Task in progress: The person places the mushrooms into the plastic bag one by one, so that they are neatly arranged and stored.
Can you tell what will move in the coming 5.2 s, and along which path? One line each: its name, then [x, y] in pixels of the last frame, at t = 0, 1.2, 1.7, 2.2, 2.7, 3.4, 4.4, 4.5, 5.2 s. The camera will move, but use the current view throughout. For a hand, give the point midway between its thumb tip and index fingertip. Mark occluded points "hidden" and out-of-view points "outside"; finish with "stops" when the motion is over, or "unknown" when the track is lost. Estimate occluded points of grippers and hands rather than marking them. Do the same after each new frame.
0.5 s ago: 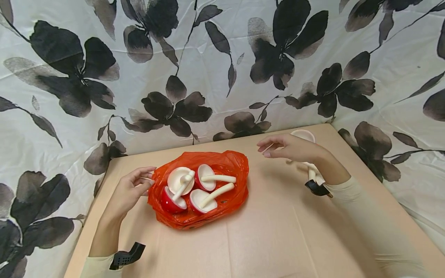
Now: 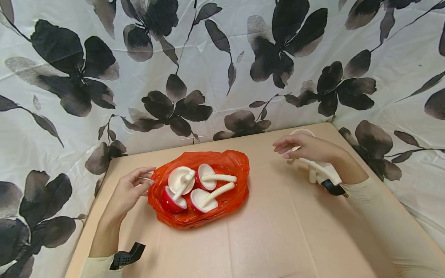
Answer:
red-capped toy mushroom with white stem: [327, 173] [327, 173] [324, 173] [323, 180] [306, 182] [280, 169] [281, 165] [280, 164] [268, 145]
left hand: [151, 175] [149, 172] [149, 172] [150, 173] [150, 174] [149, 174] [150, 169] stops
right hand: [278, 153] [298, 159] [301, 163] [298, 164] [292, 164] [288, 157] [298, 163] [296, 161] [283, 149]

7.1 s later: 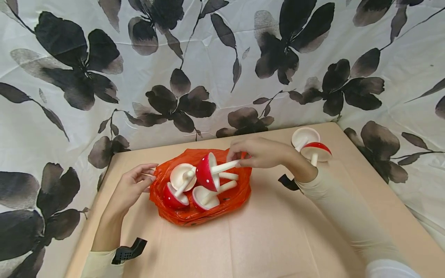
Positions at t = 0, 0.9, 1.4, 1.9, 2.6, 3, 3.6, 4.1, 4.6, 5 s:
red-capped toy mushroom with white stem: [213, 171] [195, 189] [185, 198] [185, 199] [188, 190] [181, 183] [178, 162] [180, 163] [178, 170] [174, 169]
right hand: [233, 165] [213, 182] [203, 191] [202, 192] [206, 187] [199, 181] [197, 168] [197, 169] [193, 174] [192, 171]

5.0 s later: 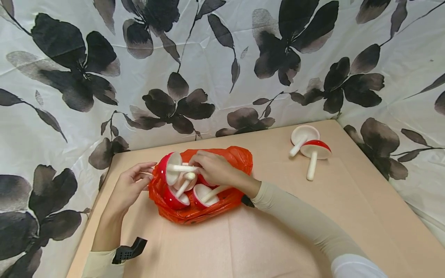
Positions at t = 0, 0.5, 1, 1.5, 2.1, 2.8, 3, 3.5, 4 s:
right hand: [191, 170] [192, 171] [190, 171] [200, 163] [231, 147] [270, 136] [278, 137] [293, 143] [304, 153]

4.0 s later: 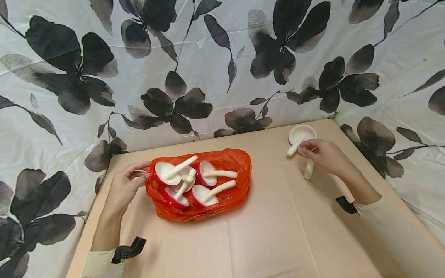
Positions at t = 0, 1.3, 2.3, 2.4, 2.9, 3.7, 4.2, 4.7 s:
red-capped toy mushroom with white stem: [311, 154] [313, 153] [308, 154] [306, 154] [302, 152] [293, 146] [284, 145] [273, 143]
right hand: [300, 149] [310, 158] [308, 156] [307, 156] [305, 157] [296, 154] [288, 153] [279, 154]

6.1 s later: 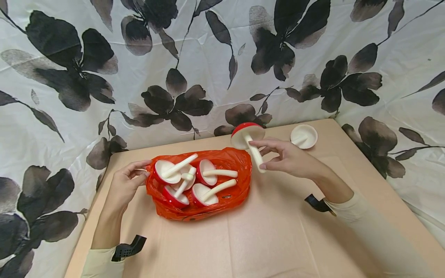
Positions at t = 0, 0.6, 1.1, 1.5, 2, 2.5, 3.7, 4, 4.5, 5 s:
red-capped toy mushroom with white stem: [250, 141] [234, 146] [223, 155] [220, 159] [218, 162] stops
right hand: [254, 156] [236, 160] [225, 169] [219, 172] [215, 175] [212, 175] [211, 181] [216, 179] [234, 166] [254, 151]

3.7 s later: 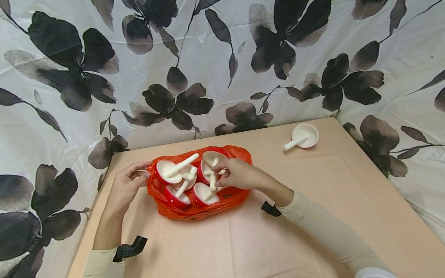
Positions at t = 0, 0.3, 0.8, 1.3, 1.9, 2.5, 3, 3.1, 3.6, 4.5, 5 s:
right hand: [212, 180] [217, 178] [234, 165] [255, 150] [273, 146] [285, 144] [290, 144] [291, 145] [292, 144] [295, 143] [295, 142]

